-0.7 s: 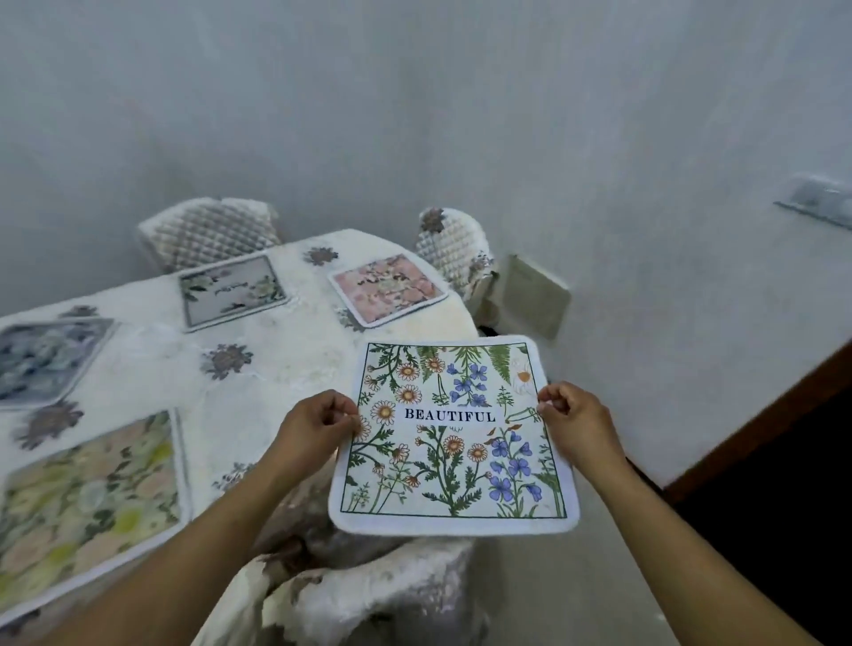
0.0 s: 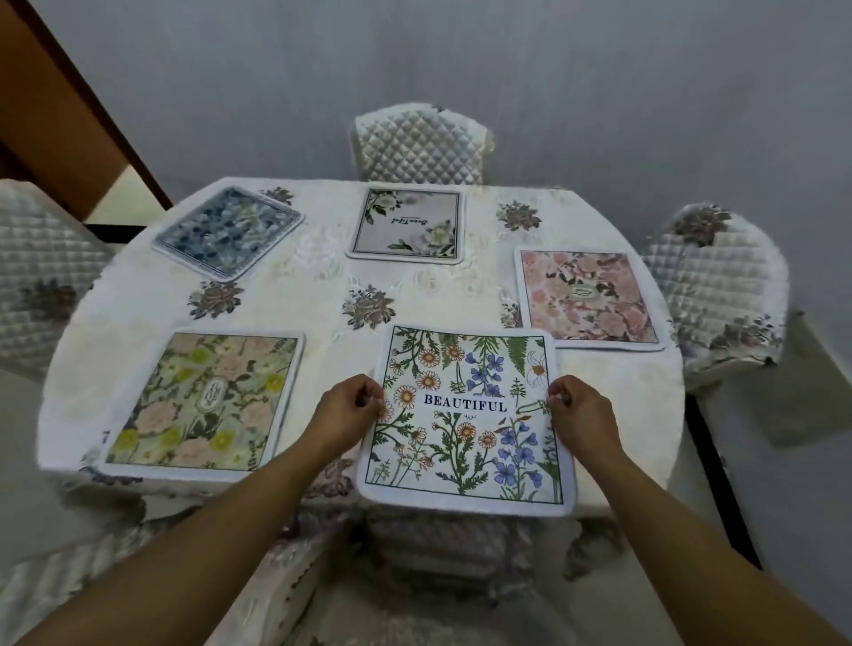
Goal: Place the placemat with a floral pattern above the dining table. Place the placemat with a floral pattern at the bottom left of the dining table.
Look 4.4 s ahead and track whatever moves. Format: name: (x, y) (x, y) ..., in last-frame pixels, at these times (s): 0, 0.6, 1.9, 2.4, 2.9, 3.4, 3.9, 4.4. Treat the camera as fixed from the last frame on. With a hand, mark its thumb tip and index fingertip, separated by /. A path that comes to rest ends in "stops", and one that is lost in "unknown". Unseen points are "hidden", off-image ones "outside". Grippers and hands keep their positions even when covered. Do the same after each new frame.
white wildflower placemat with BEAUTIFUL text: (466, 416) (463, 410) (450, 403) stops
left hand: (380, 402)/(382, 404) (397, 405)/(395, 402) outside/(173, 622) outside outside outside outside outside
right hand: (555, 400)/(549, 400) (534, 400)/(531, 397) (459, 552)/(456, 537) outside outside outside outside outside

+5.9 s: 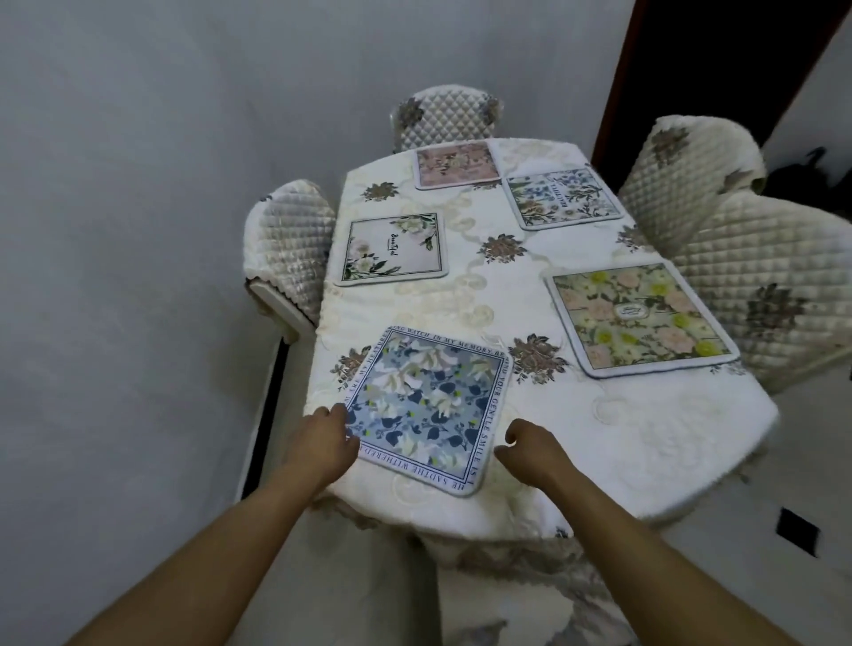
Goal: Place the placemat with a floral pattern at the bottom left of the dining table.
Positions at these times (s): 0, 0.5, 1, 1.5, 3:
blue floral placemat with lettered border: (425, 405) (421, 405) (434, 390) (515, 411) (526, 442)
left hand: (354, 434)/(343, 422) (344, 408)/(328, 398) (349, 396)/(340, 400) (425, 443)/(422, 450) (450, 462)/(430, 456)
right hand: (499, 446)/(510, 444) (472, 421)/(489, 424) (508, 398)/(513, 404) (603, 416)/(617, 428) (610, 452)/(612, 441)

